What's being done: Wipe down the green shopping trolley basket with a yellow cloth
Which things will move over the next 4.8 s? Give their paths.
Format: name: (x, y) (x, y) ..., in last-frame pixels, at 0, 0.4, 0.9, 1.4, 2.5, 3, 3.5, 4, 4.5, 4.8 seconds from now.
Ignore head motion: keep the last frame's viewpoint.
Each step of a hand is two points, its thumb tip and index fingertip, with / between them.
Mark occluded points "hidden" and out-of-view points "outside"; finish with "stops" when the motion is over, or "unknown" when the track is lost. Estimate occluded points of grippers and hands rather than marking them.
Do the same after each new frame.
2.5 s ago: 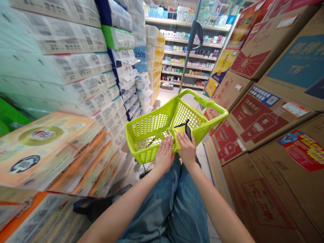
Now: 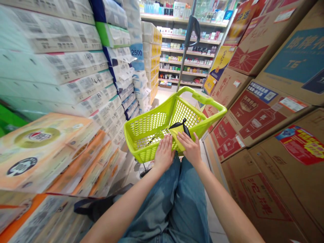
yellow cloth with black trim: (178, 133) (201, 125) (192, 127) (177, 134) (206, 119) (179, 132) (190, 129) (205, 120) (182, 132) (206, 121)
right hand: (186, 145)/(176, 136) (200, 137)/(194, 125) (198, 137)/(190, 129) (181, 146)/(172, 136) (208, 130)/(201, 121) (185, 144)/(176, 135) (190, 141)/(184, 130) (206, 130)/(200, 122) (191, 142)/(180, 134) (206, 133)/(200, 122)

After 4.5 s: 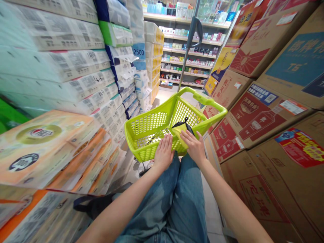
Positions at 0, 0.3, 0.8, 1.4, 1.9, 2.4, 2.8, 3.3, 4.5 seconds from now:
yellow cloth with black trim: (182, 132) (206, 121) (195, 127) (182, 132) (180, 132) (204, 122) (177, 132) (186, 130) (203, 123)
right hand: (190, 143)/(180, 134) (206, 133)/(200, 122) (201, 138)/(192, 129) (191, 142)/(181, 135) (182, 144)/(175, 133) (203, 133)/(197, 123) (183, 144)/(174, 135) (185, 141)/(180, 129) (204, 134)/(197, 124)

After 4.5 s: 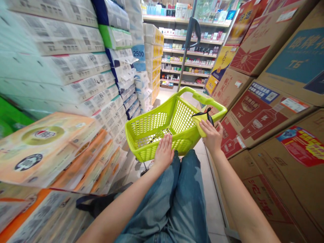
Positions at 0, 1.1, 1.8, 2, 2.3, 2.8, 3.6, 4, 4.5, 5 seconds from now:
yellow cloth with black trim: (202, 122) (176, 134) (176, 134) (194, 126) (192, 128) (203, 121) (201, 123) (183, 132) (180, 132) (202, 121)
right hand: (204, 133)/(197, 124) (180, 146)/(171, 136) (182, 146)/(172, 137) (200, 136)/(191, 128) (192, 140)/(185, 128) (205, 134)/(198, 124) (200, 135)/(193, 125) (191, 141)/(181, 133) (184, 145)/(176, 133) (202, 132)/(196, 122)

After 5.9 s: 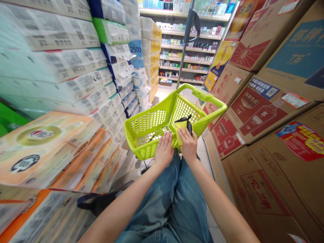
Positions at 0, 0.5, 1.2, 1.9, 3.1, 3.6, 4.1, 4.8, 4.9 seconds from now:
yellow cloth with black trim: (182, 129) (208, 117) (206, 118) (206, 117) (178, 130) (188, 126) (206, 117) (199, 119) (199, 119)
right hand: (185, 141)/(178, 129) (208, 128)/(202, 117) (208, 129)/(201, 119) (207, 128)/(201, 119) (185, 143)/(175, 134) (190, 138)/(182, 127) (208, 128)/(201, 119) (203, 126)/(195, 119) (202, 125)/(196, 119)

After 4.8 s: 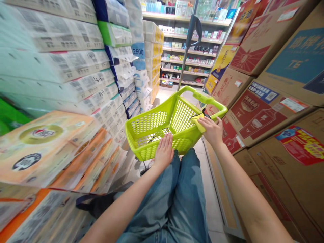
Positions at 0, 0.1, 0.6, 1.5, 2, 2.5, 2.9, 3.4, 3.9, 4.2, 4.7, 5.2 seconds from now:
green shopping trolley: (169, 124) (168, 124) (171, 123) (167, 123) (166, 124) (164, 124) stops
yellow cloth with black trim: (200, 122) (199, 121) (194, 123) (207, 122) (195, 125) (217, 119) (191, 124) (204, 121) (217, 117) (189, 124) (213, 118) (213, 120)
left hand: (173, 148)/(172, 135) (173, 148)/(172, 135) (166, 142)/(165, 129) (183, 136)/(184, 122) (187, 139)/(187, 125) (185, 138)/(186, 124) (183, 139)/(184, 124) stops
right hand: (203, 128)/(196, 121) (203, 128)/(196, 121) (195, 128)/(190, 121) (209, 130)/(202, 120) (196, 136)/(189, 126) (218, 130)/(213, 121) (196, 136)/(187, 126) (202, 132)/(195, 122) (219, 129)/(212, 119) (190, 136)/(183, 126) (211, 130)/(206, 118) (213, 131)/(206, 121)

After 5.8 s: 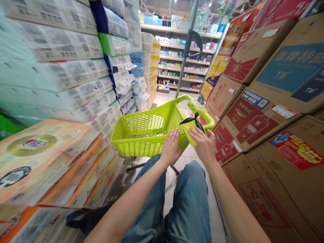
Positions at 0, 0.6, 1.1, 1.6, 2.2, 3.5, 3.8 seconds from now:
green shopping trolley: (160, 130) (160, 130) (154, 130) (153, 130) (153, 129) (162, 135) (163, 138)
yellow cloth with black trim: (191, 129) (190, 128) (177, 130) (186, 130) (172, 131) (202, 134) (221, 131)
left hand: (180, 147)/(180, 131) (179, 146)/(179, 131) (170, 145)/(169, 131) (166, 145)/(166, 131) (166, 147)/(165, 132) (176, 145)/(185, 138) (182, 149)/(193, 142)
right hand: (198, 140)/(189, 132) (190, 139)/(183, 130) (179, 141)/(170, 133) (192, 142)/(182, 133) (172, 141)/(164, 133) (208, 145)/(199, 136) (220, 142)/(213, 132)

